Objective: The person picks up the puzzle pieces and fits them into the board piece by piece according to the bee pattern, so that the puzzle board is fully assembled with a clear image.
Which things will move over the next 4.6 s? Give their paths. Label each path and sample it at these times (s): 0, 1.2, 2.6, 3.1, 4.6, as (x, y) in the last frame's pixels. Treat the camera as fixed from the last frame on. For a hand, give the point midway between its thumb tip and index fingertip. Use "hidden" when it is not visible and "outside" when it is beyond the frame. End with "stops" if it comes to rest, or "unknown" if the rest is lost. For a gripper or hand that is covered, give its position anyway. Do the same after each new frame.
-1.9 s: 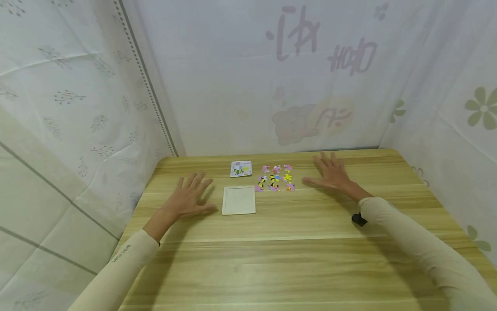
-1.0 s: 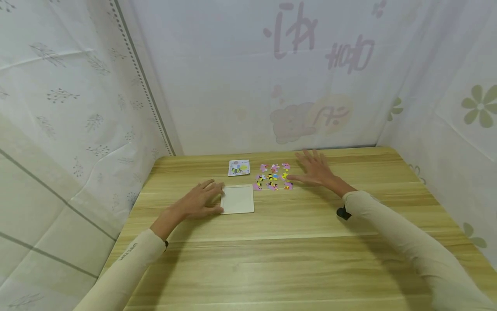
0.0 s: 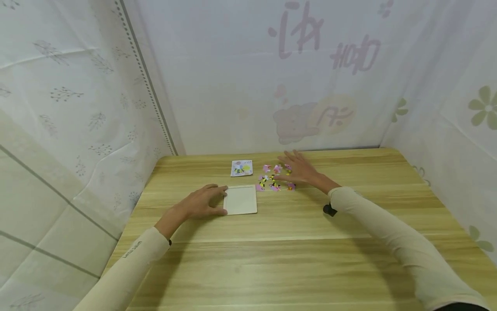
pink corner puzzle piece: (266, 168) (266, 168) (257, 178) (245, 188) (230, 191)

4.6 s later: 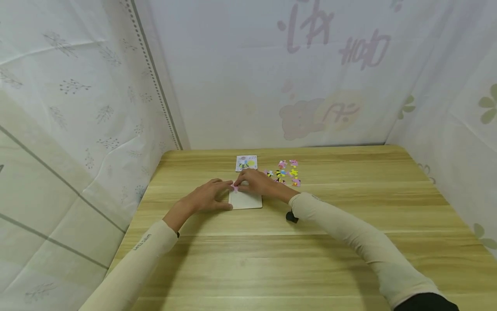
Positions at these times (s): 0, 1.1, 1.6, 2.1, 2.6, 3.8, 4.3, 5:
pink puzzle piece with red flower: (283, 163) (283, 163) (283, 163) (283, 164) (278, 165) (263, 178) (254, 183) (244, 185)
right hand: (230, 189) (260, 171) (274, 164) (276, 165) (271, 167) (258, 178) (249, 183) (239, 188)

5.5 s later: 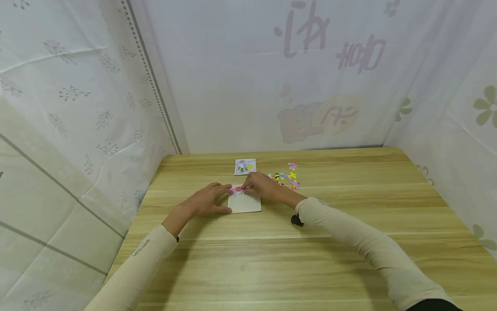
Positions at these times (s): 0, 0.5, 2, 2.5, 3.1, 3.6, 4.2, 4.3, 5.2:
pink corner puzzle piece with yellow tab: (292, 165) (292, 165) (292, 165) (292, 165) (291, 166) (285, 168) (274, 175) (273, 175) (258, 185)
right hand: (237, 192) (238, 192) (279, 167) (288, 167) (287, 168) (280, 171) (270, 176) (269, 178) (254, 186)

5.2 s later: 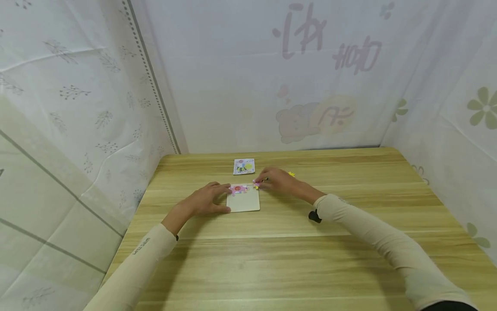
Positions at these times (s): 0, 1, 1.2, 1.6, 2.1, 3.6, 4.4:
puzzle piece with bee tail and wing: hidden hidden hidden hidden hidden (265, 175) (251, 185)

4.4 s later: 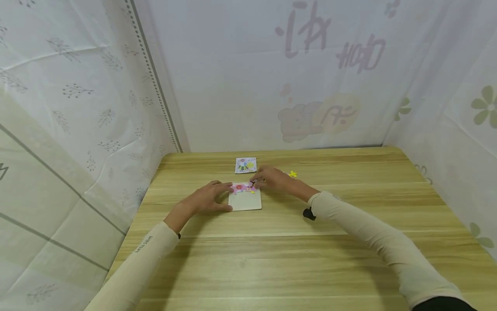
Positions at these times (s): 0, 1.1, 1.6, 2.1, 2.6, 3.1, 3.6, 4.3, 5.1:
puzzle piece with bee tail and wing: (252, 184) (237, 194) stops
right hand: (247, 185) (231, 197) (229, 198) (229, 198) (243, 190) (257, 181) (269, 176) stops

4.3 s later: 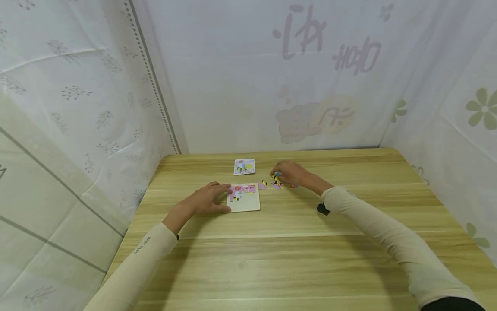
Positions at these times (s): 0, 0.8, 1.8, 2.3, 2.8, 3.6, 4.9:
puzzle piece with bee stripes and blue wing: (276, 175) (274, 174) (268, 178) (261, 181) (252, 189) (243, 197) (243, 198)
right hand: (269, 177) (267, 176) (265, 179) (257, 182) (248, 189) (238, 198) (244, 194)

